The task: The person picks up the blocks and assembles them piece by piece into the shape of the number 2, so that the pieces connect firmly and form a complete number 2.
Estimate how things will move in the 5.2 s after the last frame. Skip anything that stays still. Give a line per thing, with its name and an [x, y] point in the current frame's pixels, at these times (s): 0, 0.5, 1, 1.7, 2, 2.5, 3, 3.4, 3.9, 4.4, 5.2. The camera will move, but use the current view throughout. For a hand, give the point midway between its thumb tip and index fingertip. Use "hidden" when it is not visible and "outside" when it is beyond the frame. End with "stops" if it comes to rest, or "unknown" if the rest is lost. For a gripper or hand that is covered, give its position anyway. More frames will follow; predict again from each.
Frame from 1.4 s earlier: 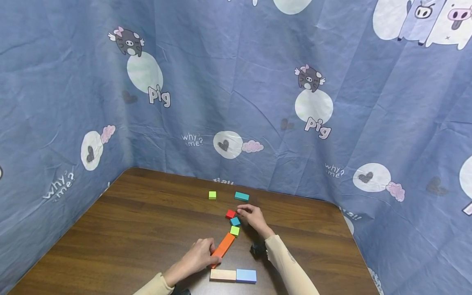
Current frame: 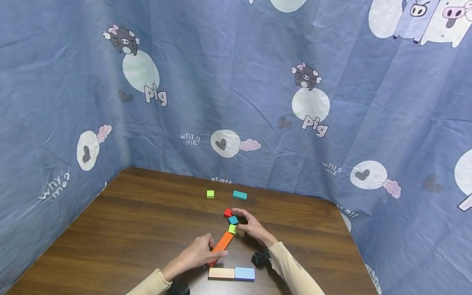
teal rectangular block: [240, 195] [240, 195] [240, 195] [240, 195] [240, 195] [240, 195] [240, 195] [237, 196] [231, 199] [222, 205] [212, 207]
left hand: [213, 249] [207, 225] [210, 209] [219, 197] [222, 194] [227, 192] [229, 193] [227, 194] [220, 198] [211, 202] [200, 205]

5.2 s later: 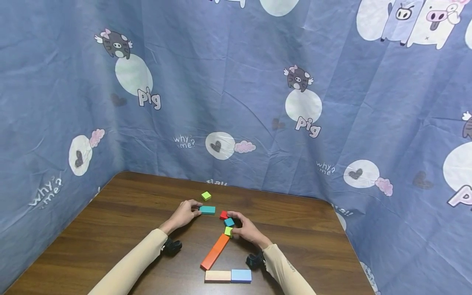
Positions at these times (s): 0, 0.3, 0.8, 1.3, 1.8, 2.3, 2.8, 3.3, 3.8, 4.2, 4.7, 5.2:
right hand: [223, 222] [222, 221] [222, 221] [223, 222] [223, 221] [223, 221] [224, 217] [223, 219] [222, 219] [222, 219] [223, 218] [222, 211]

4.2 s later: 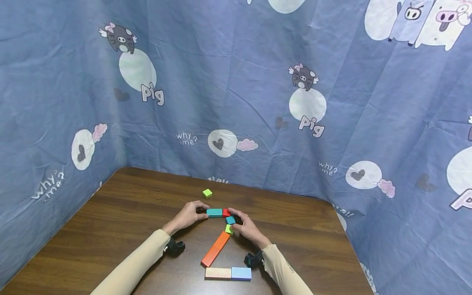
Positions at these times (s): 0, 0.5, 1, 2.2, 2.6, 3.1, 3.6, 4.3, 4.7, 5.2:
right hand: [223, 217] [224, 216] [223, 209] [224, 211] [224, 211] [227, 207] [226, 218] stops

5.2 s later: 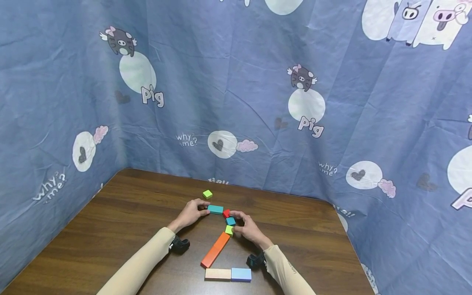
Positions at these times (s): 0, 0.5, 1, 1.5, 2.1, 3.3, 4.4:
left hand: [203, 207] [204, 207] [204, 206] [204, 207] [204, 208] [200, 193] [198, 195]

